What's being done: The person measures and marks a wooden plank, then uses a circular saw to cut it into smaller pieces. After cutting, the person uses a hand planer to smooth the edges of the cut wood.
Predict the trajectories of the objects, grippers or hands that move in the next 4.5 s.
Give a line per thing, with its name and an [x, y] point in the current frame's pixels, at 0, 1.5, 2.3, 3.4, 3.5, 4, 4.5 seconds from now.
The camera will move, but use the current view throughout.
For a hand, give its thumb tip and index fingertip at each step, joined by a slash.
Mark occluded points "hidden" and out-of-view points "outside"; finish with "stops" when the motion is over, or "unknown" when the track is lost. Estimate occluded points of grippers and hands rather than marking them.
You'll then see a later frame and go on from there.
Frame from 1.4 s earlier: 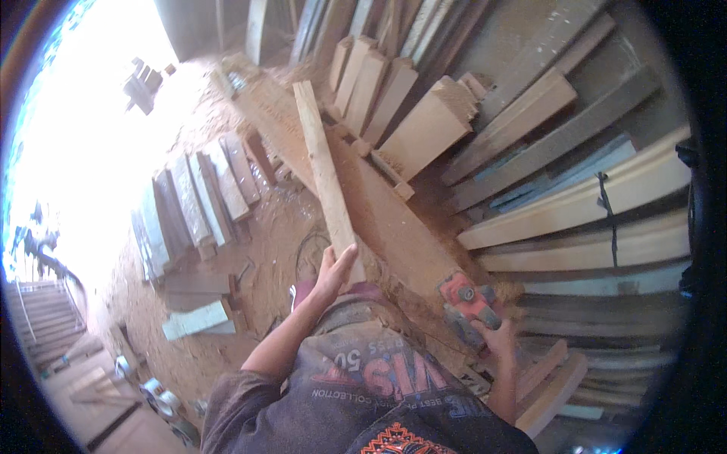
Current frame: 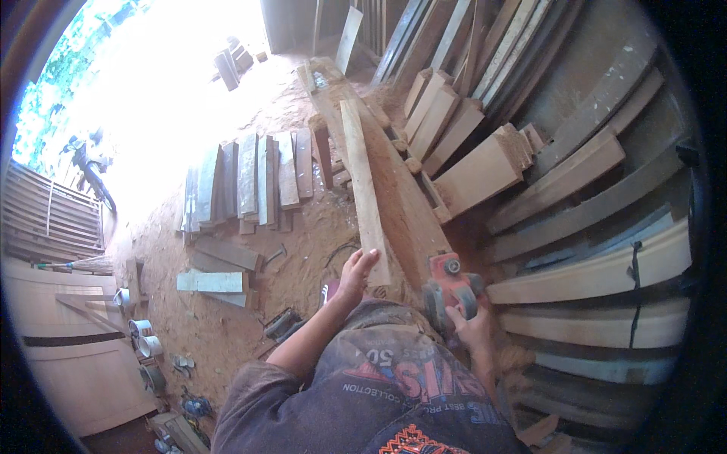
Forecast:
long pale wooden plank: [365, 193] [351, 102] [360, 163] stops
red and grey electric hand planer: [453, 295] [448, 293] [437, 273] [410, 245] [410, 242] [376, 179] [338, 106]
left hand: [371, 252]/[375, 249] [379, 124]/[348, 118] [394, 245]/[368, 215] [277, 244]/[274, 245] [276, 252]/[274, 253] [339, 182]/[338, 187] [355, 166]/[359, 171]
right hand: [450, 310]/[458, 307] [445, 306]/[457, 290] [453, 283]/[442, 297] [427, 250]/[426, 272] [429, 250]/[429, 273] [392, 179]/[394, 204] [346, 95]/[351, 115]

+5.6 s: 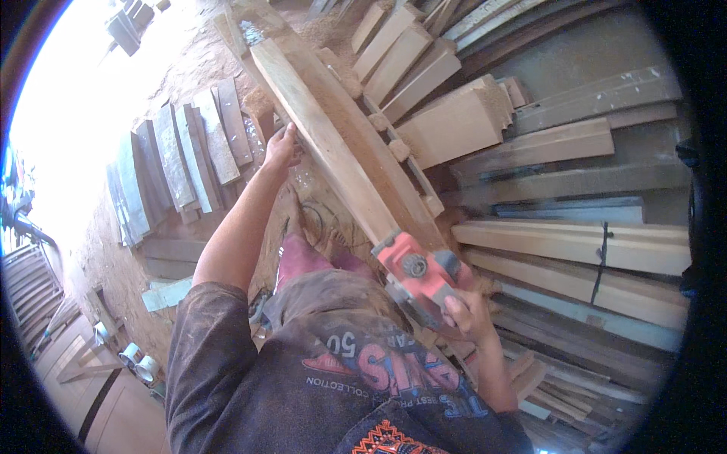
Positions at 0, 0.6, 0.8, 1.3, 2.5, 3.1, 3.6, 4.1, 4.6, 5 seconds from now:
long pale wooden plank: [321, 142] [321, 142] [321, 142] [321, 142] [309, 155] [348, 105] [344, 101] [334, 112] [333, 111] [307, 157]
red and grey electric hand planer: [421, 281] [363, 183] [333, 141] [247, 28] [454, 259] [432, 257] [432, 253] [437, 262] stops
left hand: [293, 124]/[294, 127] [299, 132]/[301, 142] [303, 141]/[305, 148] [310, 143]/[304, 148] [343, 211]/[348, 203] [431, 180]/[330, 118] [425, 172]/[325, 115] [385, 186]/[311, 123] [382, 185]/[319, 118] [353, 229]/[331, 203]
right hand: [449, 299]/[444, 314] [390, 189]/[392, 220] [358, 138]/[364, 175] outside/[250, 21] [469, 264]/[456, 270] [441, 258]/[437, 268] [439, 257]/[435, 265] [444, 266]/[442, 282] [438, 263]/[439, 276] [441, 262]/[435, 271]

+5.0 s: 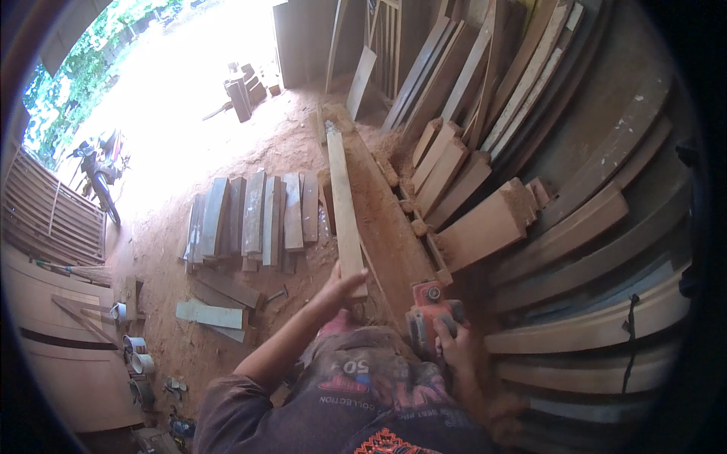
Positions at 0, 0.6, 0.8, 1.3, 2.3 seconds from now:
red and grey electric hand planer: [434, 318] [436, 320] [441, 321] [405, 292] [353, 191]
left hand: [365, 268]/[358, 256] [396, 264]/[377, 253] [390, 256]/[375, 247] [367, 257]/[378, 261] [373, 265]/[366, 238]
right hand: [438, 319]/[435, 333] [444, 324]/[440, 334] [458, 326]/[444, 339] [420, 299]/[420, 321] [363, 180]/[366, 202]

